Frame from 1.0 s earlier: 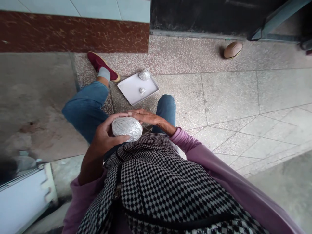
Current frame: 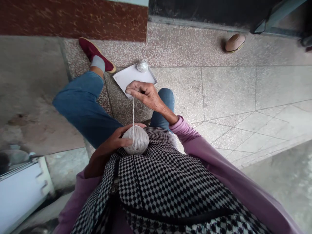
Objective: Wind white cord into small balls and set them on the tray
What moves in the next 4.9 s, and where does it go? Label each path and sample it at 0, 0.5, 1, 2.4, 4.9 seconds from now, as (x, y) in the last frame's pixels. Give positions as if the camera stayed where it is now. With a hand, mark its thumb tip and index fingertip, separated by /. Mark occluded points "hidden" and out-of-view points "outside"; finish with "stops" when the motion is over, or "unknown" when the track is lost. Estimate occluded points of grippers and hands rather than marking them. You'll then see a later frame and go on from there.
large white cord ball: (136, 140) (140, 148) (116, 114) (120, 122) hidden
left hand: (135, 141)/(144, 129) (140, 157)/(142, 137) (115, 113)/(119, 110) (115, 122)/(119, 116) unknown
right hand: (116, 86)/(127, 95) (124, 121)/(134, 125) (123, 124)/(131, 131) (122, 112)/(134, 120) (188, 77)/(192, 86)

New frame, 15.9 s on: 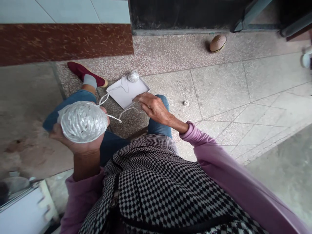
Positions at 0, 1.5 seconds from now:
large white cord ball: (83, 122) (101, 126)
left hand: (25, 124)/(73, 108) (84, 121)/(102, 117)
right hand: (136, 104)/(131, 107) (129, 110)/(135, 116)

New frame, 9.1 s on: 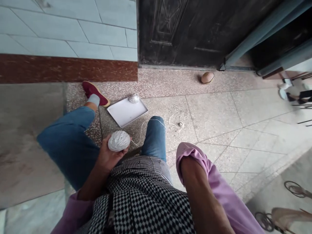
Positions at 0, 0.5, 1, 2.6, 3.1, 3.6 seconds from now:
large white cord ball: (119, 141) (120, 140) (118, 141) (131, 148) (129, 145) (120, 135)
left hand: (114, 134)/(121, 133) (113, 135)/(122, 134) (108, 129)/(122, 130) (129, 146)/(133, 135) (130, 151)/(128, 136) (127, 141)/(117, 127)

